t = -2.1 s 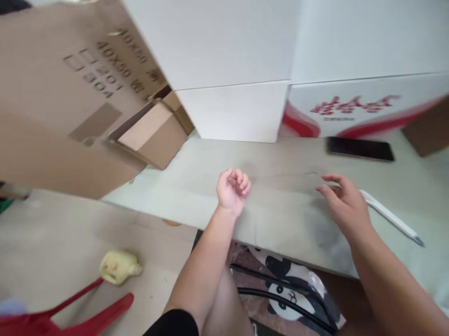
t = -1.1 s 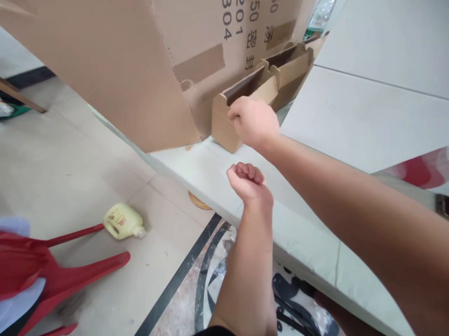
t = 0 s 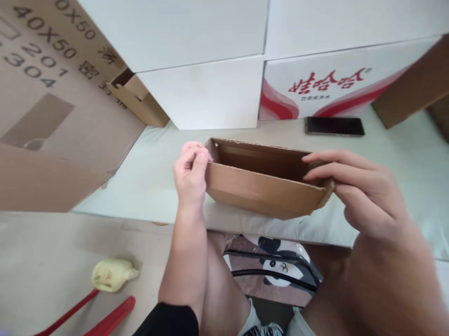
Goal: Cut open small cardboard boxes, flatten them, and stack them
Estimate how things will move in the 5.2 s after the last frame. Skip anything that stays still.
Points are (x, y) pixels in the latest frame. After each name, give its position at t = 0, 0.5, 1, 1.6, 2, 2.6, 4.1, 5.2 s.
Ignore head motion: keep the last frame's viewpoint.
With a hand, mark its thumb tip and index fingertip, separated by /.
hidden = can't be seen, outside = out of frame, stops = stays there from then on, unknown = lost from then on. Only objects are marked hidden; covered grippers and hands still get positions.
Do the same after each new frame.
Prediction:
small brown cardboard box: (267, 181) (270, 182) (282, 178) (286, 180) (278, 170) (271, 175) (279, 178) (293, 176)
white craft knife: (385, 191) (385, 191) (385, 191) (385, 191) (385, 191) (385, 191) (385, 191) outside
left hand: (206, 147)/(212, 165) (221, 160)/(226, 152) (233, 177)/(247, 161) (246, 197)/(251, 155) (251, 172)/(232, 138) (240, 159)/(233, 153) unknown
right hand: (338, 180)/(313, 188) (349, 190)/(332, 189) (341, 189)/(339, 153) (354, 199)/(324, 185) (313, 180)/(358, 134) (292, 211)/(306, 183) (330, 175)/(322, 161) outside

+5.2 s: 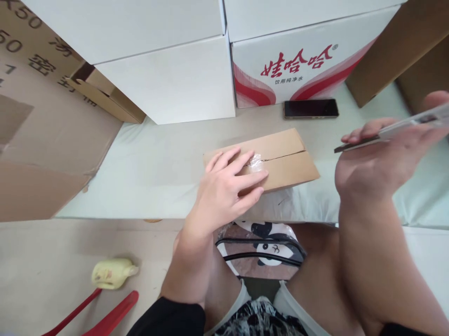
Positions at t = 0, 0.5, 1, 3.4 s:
white craft knife: (400, 129) (341, 168) (320, 156) (332, 138)
left hand: (260, 187)/(266, 179) (262, 189)/(266, 177) (262, 188)/(267, 178) (232, 171)/(238, 164)
right hand: (412, 116)/(418, 110) (323, 151)/(305, 158) (270, 153)/(273, 161) (312, 138)/(302, 143)

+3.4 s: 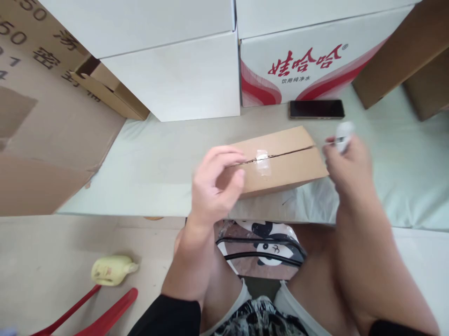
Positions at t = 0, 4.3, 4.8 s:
small brown cardboard box: (274, 161) hidden (251, 126)

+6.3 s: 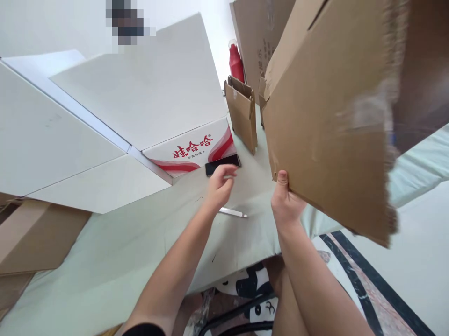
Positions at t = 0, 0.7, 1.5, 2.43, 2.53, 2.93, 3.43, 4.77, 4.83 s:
small brown cardboard box: (330, 117) (269, 127) (265, 129) (243, 113) (239, 111) (235, 109) (247, 108) hidden hidden
flattened brown cardboard box: (242, 114) (236, 108) (238, 120) (230, 108) (231, 110) (228, 108) (229, 146) stops
left hand: (232, 178)/(237, 170) (250, 146)/(249, 139) (269, 165)/(255, 162) (248, 134)/(251, 143) (248, 133)/(250, 141) (247, 132)/(247, 138) (261, 131)/(262, 142) (15, 322)/(18, 331) (11, 329)/(13, 335)
right hand: (282, 172)/(283, 164) (269, 170)/(271, 154) (262, 168)/(258, 157) (252, 170)/(254, 160) (252, 170)/(253, 160) (253, 170)/(255, 161) (252, 172)/(252, 164) (76, 276)/(70, 274) (42, 290)/(29, 293)

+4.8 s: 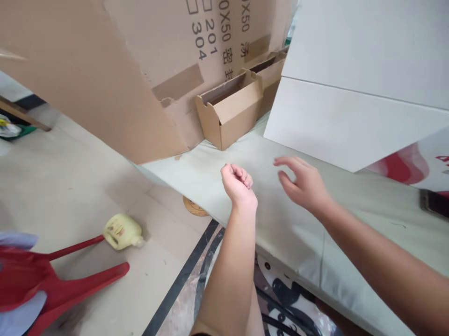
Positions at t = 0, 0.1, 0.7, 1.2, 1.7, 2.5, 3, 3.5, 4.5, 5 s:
small brown cardboard box: (230, 110) (230, 110) (249, 128) (404, 259) (402, 258) (416, 256) (412, 250) (385, 248) (398, 279) (388, 235)
left hand: (228, 164)/(238, 177) (222, 165)/(232, 175) (198, 176)/(207, 186) (347, 170)/(332, 171) (437, 206)/(428, 216) outside/(445, 241) outside/(446, 245) (414, 228)/(378, 185) (436, 247)/(406, 225) (378, 201)/(365, 207)
right hand: (282, 174)/(273, 167) (257, 160)/(247, 153) (283, 153)/(269, 151) outside outside outside outside outside outside outside

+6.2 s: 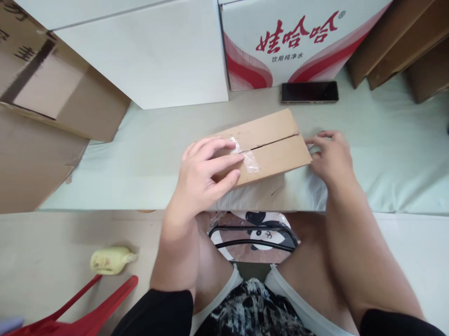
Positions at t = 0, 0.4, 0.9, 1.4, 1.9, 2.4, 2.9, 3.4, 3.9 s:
small brown cardboard box: (256, 149) (255, 149) (258, 151) (245, 153) (245, 153) (246, 153) (246, 153) (252, 150) (251, 149)
white craft knife: hidden (324, 138) (348, 120) (297, 135) (298, 136) (296, 134) (302, 133) hidden hidden
left hand: (238, 171)/(246, 163) (237, 168)/(246, 166) (239, 171)/(246, 166) (240, 172)/(247, 168) (240, 171)/(246, 168) (241, 171)/(248, 169) (240, 171)/(247, 169) (223, 163)/(234, 158) (187, 149)/(188, 142)
right hand: (314, 152)/(303, 143) (325, 144)/(319, 134) (338, 114)/(338, 113) (261, 135)/(267, 137) (265, 144)/(273, 134) (258, 145)/(263, 153) (260, 144)/(265, 152) unknown

